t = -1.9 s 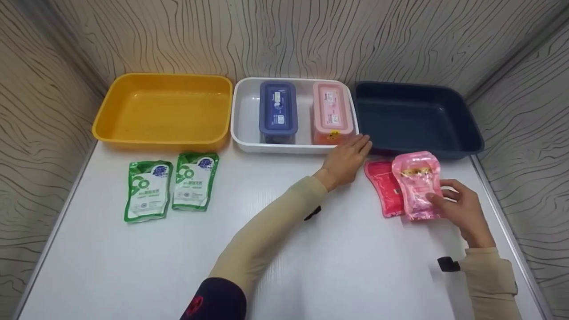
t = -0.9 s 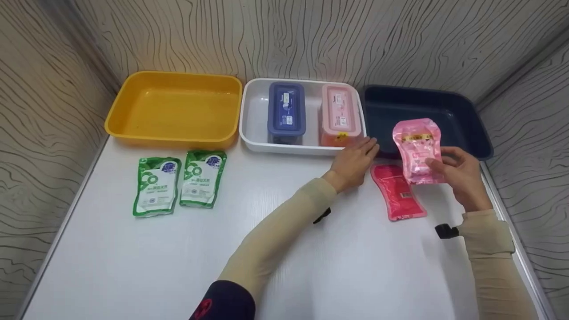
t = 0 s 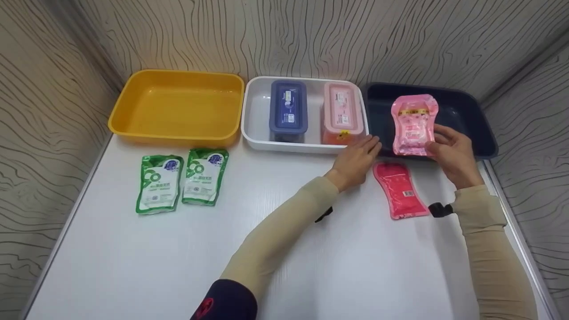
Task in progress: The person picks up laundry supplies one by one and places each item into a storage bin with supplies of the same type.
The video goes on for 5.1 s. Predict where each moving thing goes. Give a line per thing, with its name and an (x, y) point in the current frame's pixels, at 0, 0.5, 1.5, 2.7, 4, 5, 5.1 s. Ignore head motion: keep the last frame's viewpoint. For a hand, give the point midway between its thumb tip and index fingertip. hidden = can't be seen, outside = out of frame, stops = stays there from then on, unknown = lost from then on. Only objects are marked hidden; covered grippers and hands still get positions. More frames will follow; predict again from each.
pink detergent pouch: (413, 125) (407, 119) (394, 119) (387, 121) (386, 122) (385, 127) (385, 127)
right hand: (434, 142) (426, 138) (412, 135) (406, 138) (405, 137) (413, 141) (415, 142)

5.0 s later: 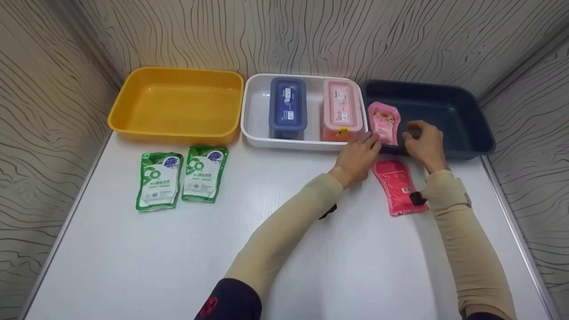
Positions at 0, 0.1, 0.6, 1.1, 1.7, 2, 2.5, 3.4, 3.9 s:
pink detergent pouch: (398, 187) (398, 187) (398, 187) (398, 187) (395, 187) (395, 186) (402, 178) (410, 179) (419, 179)
right hand: (412, 137) (414, 139) (416, 163) (407, 182) (401, 193) (403, 194) (411, 191) (422, 187) (436, 184)

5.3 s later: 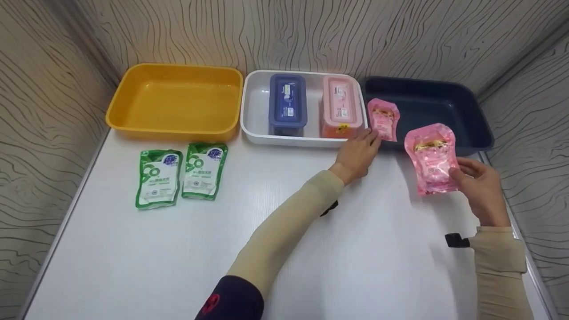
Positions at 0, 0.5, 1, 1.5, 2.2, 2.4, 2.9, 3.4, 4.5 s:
pink detergent pouch: (433, 159) (438, 145) (440, 132) (437, 122) (432, 116) (430, 117) (426, 118) (425, 118) (420, 124)
right hand: (455, 172) (459, 163) (462, 149) (459, 139) (453, 132) (452, 133) (446, 133) (448, 135) (449, 137)

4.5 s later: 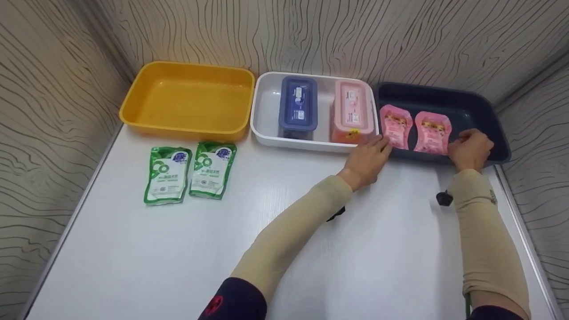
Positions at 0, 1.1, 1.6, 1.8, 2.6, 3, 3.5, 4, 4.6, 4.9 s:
left hand: (392, 164) (391, 171) (362, 175) (345, 173) (275, 167) (233, 166) (194, 167) (177, 179) (173, 184) (170, 180)
right hand: (463, 148) (443, 134) (398, 137) (382, 145) (327, 158) (305, 155) (276, 148) (257, 146) (243, 148) (242, 148)

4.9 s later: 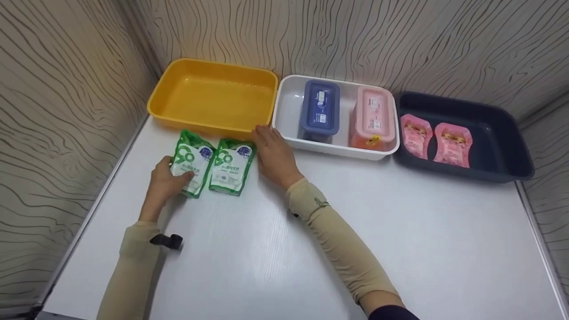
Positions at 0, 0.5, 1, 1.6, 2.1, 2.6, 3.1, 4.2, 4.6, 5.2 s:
green and white detergent pouch: (191, 164) (190, 162) (186, 151) (192, 128) (202, 111) (213, 99) (227, 98) (248, 103) (253, 105) (251, 107)
left hand: (191, 174) (187, 168) (184, 158) (188, 134) (199, 117) (212, 107) (221, 108) (246, 110) (249, 118) (246, 115)

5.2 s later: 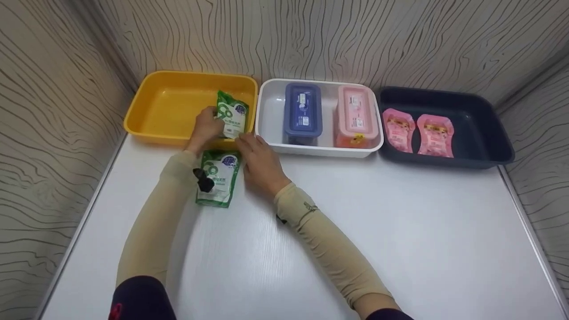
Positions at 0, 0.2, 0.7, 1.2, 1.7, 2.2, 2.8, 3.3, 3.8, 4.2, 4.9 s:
green and white detergent pouch: (219, 179) (219, 179) (219, 179) (219, 179) (219, 179) (219, 179) (219, 180) (221, 180) (220, 181) (216, 182) (203, 174)
left hand: (228, 124) (225, 123) (221, 120) (218, 130) (219, 150) (216, 181) (218, 189) (220, 190) (216, 188) (211, 190) (197, 183)

